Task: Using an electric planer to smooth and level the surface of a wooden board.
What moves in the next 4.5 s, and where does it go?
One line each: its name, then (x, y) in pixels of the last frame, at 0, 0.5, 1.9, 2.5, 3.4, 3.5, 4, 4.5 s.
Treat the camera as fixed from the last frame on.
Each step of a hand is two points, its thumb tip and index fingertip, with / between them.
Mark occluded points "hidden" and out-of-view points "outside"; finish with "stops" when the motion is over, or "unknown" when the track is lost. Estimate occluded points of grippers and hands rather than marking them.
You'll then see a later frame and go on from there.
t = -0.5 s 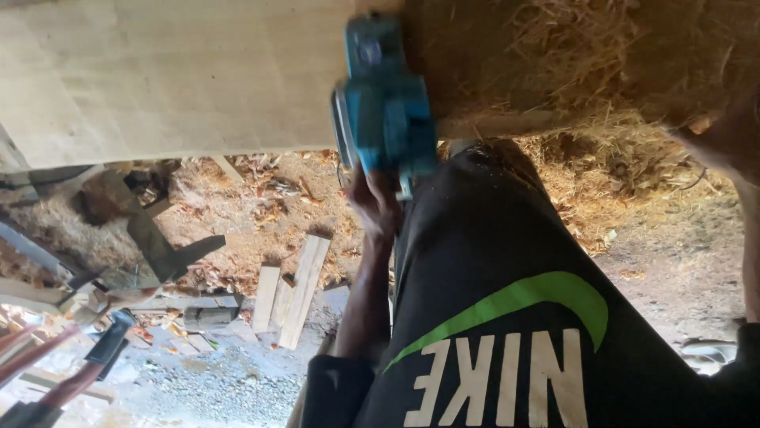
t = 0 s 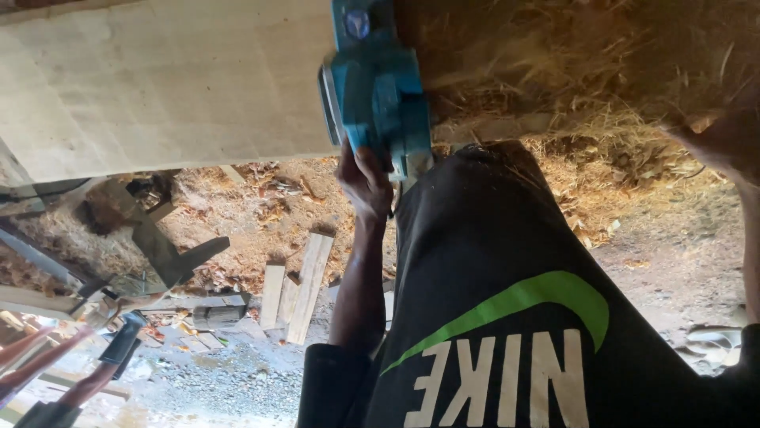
blue electric planer: (375, 90) (369, 6) (358, 64) (368, 97) (371, 138) (377, 173) (360, 58) (355, 44)
left hand: (358, 148)/(382, 153) (331, 18)/(358, 25) (343, 120)/(363, 105) (355, 155)/(372, 149) (364, 201)/(379, 201) (371, 238)/(385, 235) (340, 107)/(362, 99) (329, 60)/(355, 68)

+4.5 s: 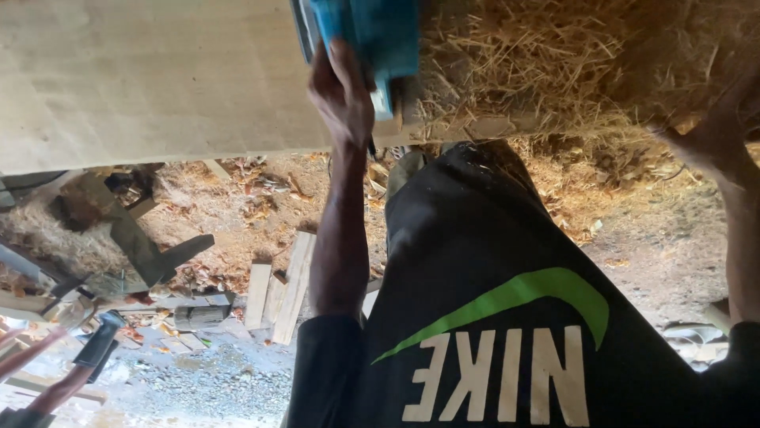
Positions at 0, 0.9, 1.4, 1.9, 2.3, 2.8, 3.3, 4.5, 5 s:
blue electric planer: (362, 33) (365, 47) outside (371, 138) (367, 113) (360, 1) outside outside outside
left hand: (336, 49)/(360, 59) (347, 90)/(366, 89) (325, 20)/outside (371, 201)/(373, 178) (366, 183)/(365, 151) (337, 16)/(352, 14) outside outside outside
right hand: (648, 121)/outside (651, 120)/(740, 77) (642, 118)/(752, 52) unknown

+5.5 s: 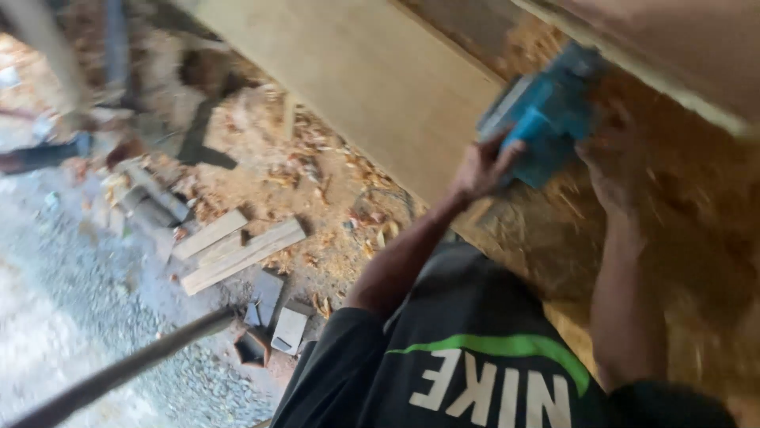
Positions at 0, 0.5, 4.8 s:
blue electric planer: (544, 114) (489, 174) (535, 155)
left hand: (520, 143)/(522, 126) (465, 192)/(473, 172) (536, 140)/(530, 141)
right hand: (577, 145)/(616, 98) (590, 253)/(588, 248) (691, 391)/(670, 392)

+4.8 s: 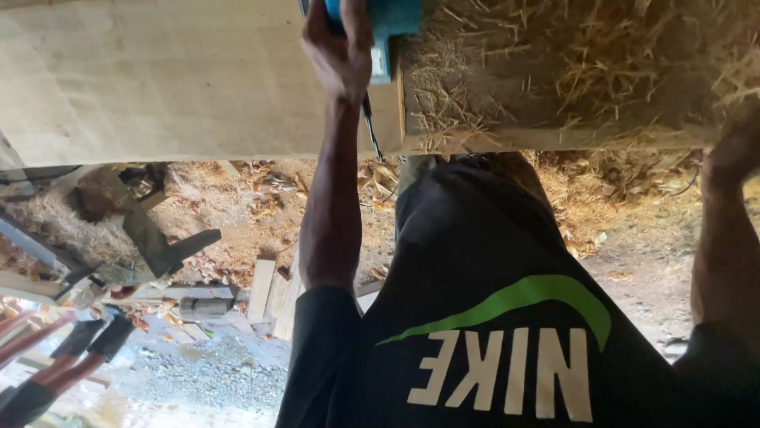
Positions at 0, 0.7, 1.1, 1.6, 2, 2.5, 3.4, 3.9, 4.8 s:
blue electric planer: (374, 17) (401, 139) (401, 107) outside (400, 130) outside outside (399, 51) (404, 122)
left hand: (352, 0)/(360, 4) (393, 203)/(402, 205) (396, 167)/(403, 162) (356, 31)/(378, 61) (374, 191)/(390, 193) outside/(358, 14) (364, 16)/(389, 34) (381, 118)/(400, 119) (398, 190)/(412, 182)
right hand: outside/(738, 120) outside outside outside outside (731, 90)/(752, 89) (756, 89)/outside outside (743, 80)/outside

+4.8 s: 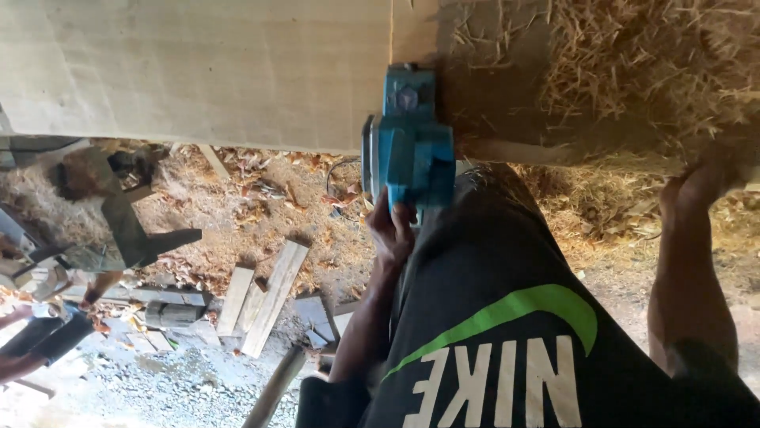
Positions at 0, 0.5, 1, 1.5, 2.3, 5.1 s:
blue electric planer: (408, 147) (423, 22) (411, 164) (420, 25) (414, 106) (423, 46)
left hand: (398, 205)/(411, 201) (400, 40)/(414, 55) (398, 222)/(409, 226) (395, 44)/(409, 67) (396, 160)/(410, 163) (400, 65)/(413, 75)
right hand: (697, 145)/(716, 166) (722, 132)/(735, 138) (741, 140)/(710, 101) (729, 155)/(715, 186) (734, 157)/(726, 166) (741, 152)/(723, 151)

